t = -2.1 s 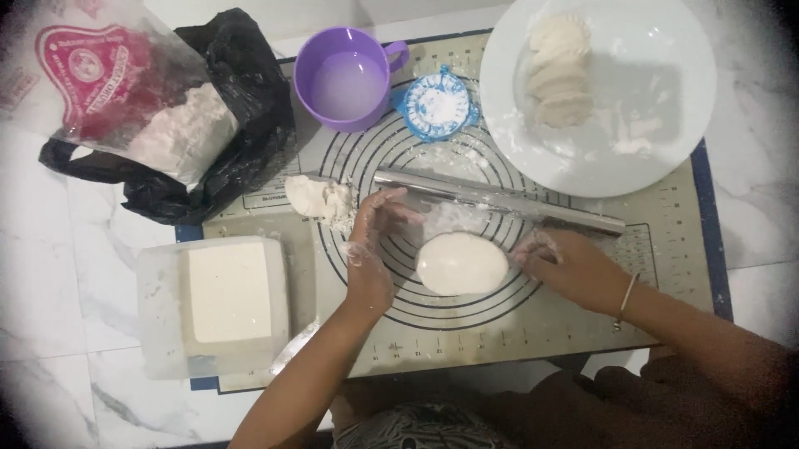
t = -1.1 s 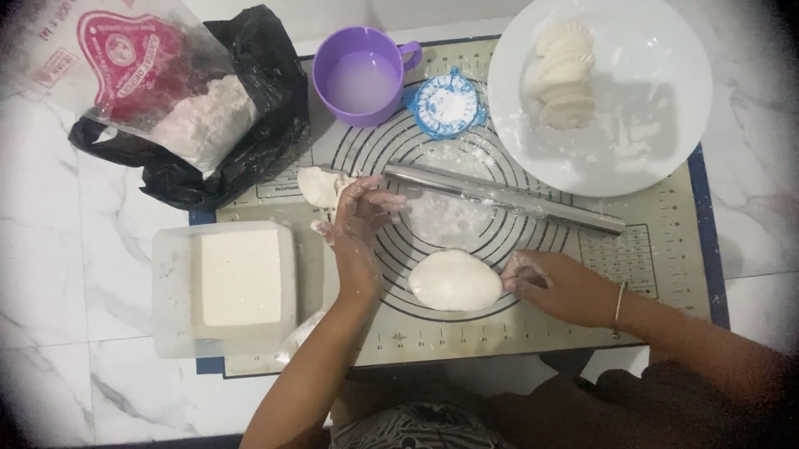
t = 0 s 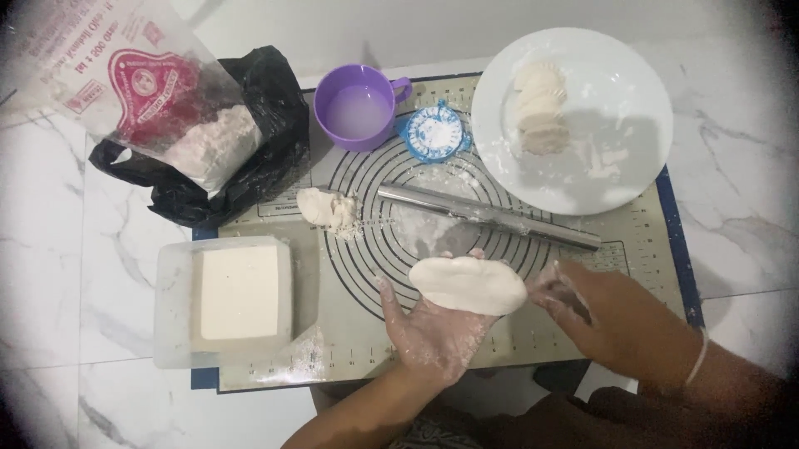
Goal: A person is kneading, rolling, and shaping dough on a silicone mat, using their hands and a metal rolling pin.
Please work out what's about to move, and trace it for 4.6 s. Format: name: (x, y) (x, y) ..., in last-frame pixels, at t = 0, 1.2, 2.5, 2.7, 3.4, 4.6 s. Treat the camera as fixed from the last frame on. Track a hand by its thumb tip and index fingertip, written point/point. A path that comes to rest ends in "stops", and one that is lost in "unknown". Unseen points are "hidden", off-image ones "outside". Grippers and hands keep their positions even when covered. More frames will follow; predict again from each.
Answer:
flattened oval piece of white dough: (467, 286) (439, 281) (447, 265) (443, 264) (447, 265) (450, 268)
translucent plastic knife: (532, 289) (498, 299) hidden hidden hidden hidden
left hand: (377, 282)/(448, 243) (369, 230)/(425, 194) (388, 218)/(447, 185) (380, 218)/(441, 183) (385, 215)/(450, 183) (392, 213)/(457, 189)
right hand: (537, 309)/(547, 299) (520, 335)/(498, 315) (503, 287)/(469, 265) (491, 293)/(464, 267) (493, 303)/(465, 264) (492, 292)/(465, 262)

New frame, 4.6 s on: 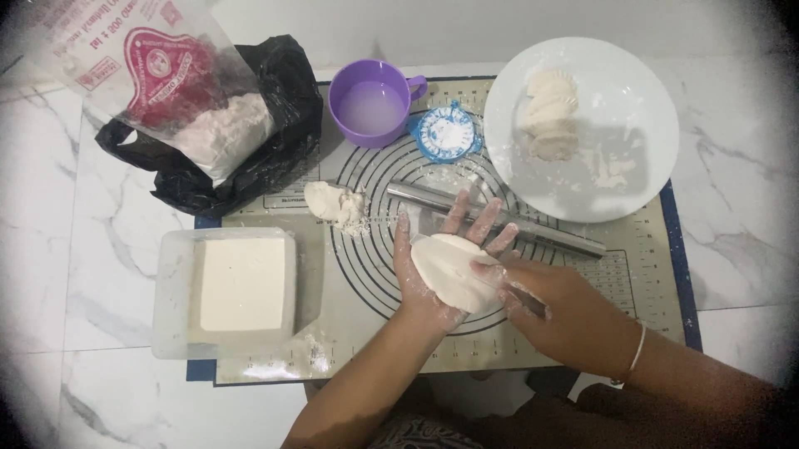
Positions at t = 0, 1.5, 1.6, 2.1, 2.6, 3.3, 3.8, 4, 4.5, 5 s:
flattened oval piece of white dough: (456, 272) (451, 269) (454, 269) (450, 267) (454, 273) (449, 269) (433, 260) (424, 262) (476, 306) (485, 311)
translucent plastic knife: hidden hidden hidden hidden (600, 295) (590, 278) (512, 261) hidden hidden hidden
left hand: (400, 214)/(467, 194) (398, 222)/(460, 199) (397, 223)/(462, 196) (395, 221)/(462, 192) (418, 217)/(482, 203) (404, 216)/(464, 199) (365, 221)/(425, 186) (361, 229)/(413, 184) (438, 215)/(525, 177) (430, 225)/(518, 176)
right hand: (500, 299)/(473, 267) (479, 273)/(482, 257) (488, 270)/(488, 252) (481, 272)/(480, 250) (473, 267)/(460, 246) (463, 244)/(462, 235) (524, 281)/(508, 259) (518, 288)/(504, 246) (487, 392)/(460, 250) (518, 398)/(472, 259)

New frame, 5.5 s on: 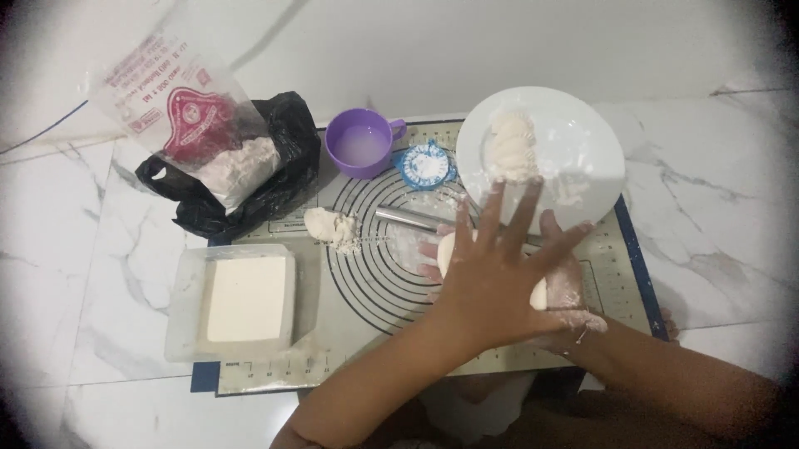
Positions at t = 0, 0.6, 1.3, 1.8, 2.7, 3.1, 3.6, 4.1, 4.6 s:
flattened oval piece of white dough: (489, 272) (500, 248) (539, 272) (562, 283) (518, 274) (469, 274) (431, 229) (397, 220) (385, 208)
left hand: (590, 329)/(590, 217) (587, 287)/(583, 234) (572, 365)/(606, 220) (582, 360)/(625, 231) (528, 342)/(546, 224) (487, 317)/(499, 226) (355, 201)/(399, 186) (353, 203)/(391, 188) (386, 209)/(380, 186)
right hand: (577, 184)/(471, 214) (585, 196)/(534, 210) (596, 206)/(515, 184) (597, 220)/(544, 192) (516, 279)/(485, 243) (456, 257)/(434, 241) (431, 224)/(419, 203) (441, 171)/(436, 156) (422, 169)/(429, 157)

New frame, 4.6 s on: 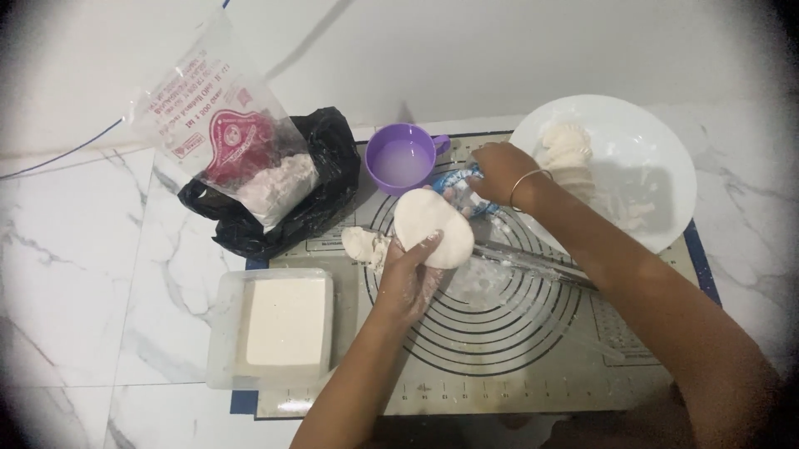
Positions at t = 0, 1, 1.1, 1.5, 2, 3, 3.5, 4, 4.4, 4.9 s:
flattened oval piece of white dough: (433, 228) (410, 270) (418, 281) (465, 287) (450, 325) (433, 318) (433, 317) (436, 314) (437, 312) (432, 320)
blue plastic dumpling mold: (463, 190) (433, 316) stops
left hand: (437, 231)/(427, 203) (416, 272)/(409, 248) (426, 282)/(418, 260) (486, 314)/(476, 267) (429, 331)/(422, 302) (415, 330)/(401, 303) (417, 337)/(394, 305) (430, 381)/(423, 323) (432, 376)/(430, 330) (426, 356)/(406, 308)
right hand: (467, 180)/(474, 167) (454, 291)/(449, 270) (465, 282)/(463, 265) (468, 296)/(481, 264) (450, 327)/(455, 282) (446, 306)/(440, 272) (449, 304)/(443, 278) (445, 403)/(426, 329) (454, 432)/(419, 349) (452, 331)/(445, 289)

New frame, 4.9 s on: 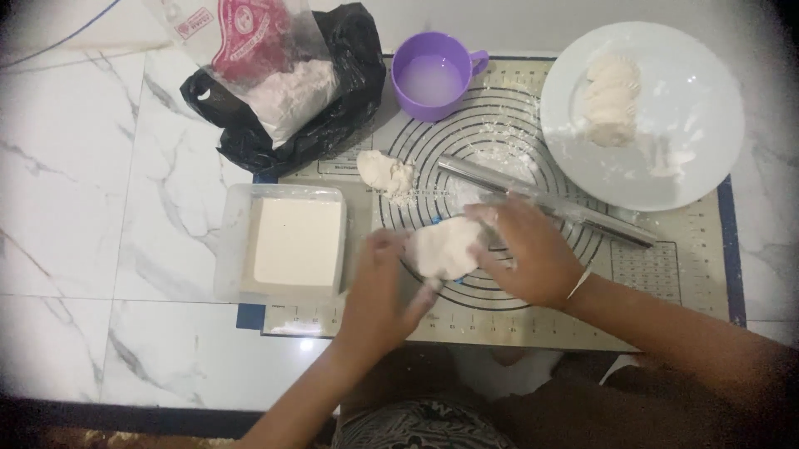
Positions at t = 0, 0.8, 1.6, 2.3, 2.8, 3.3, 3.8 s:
flattened oval piece of white dough: (446, 248) (497, 222) (538, 218) (533, 218) (531, 215) (550, 184) (566, 189)
blue plastic dumpling mold: (447, 251) (496, 224) (536, 218) (529, 215) (528, 214) (534, 179) (546, 178)
left hand: (438, 283)/(421, 234) (490, 225)/(466, 195) (540, 223)/(525, 207) (534, 212)/(520, 202) (532, 208)/(519, 197) (504, 197)/(518, 174) (518, 213)/(522, 189)
right hand: (465, 261)/(461, 219) (498, 228)/(516, 201) (541, 217)/(554, 197) (533, 221)/(556, 193) (532, 214)/(553, 192) (579, 181)/(593, 165) (591, 189)/(614, 155)

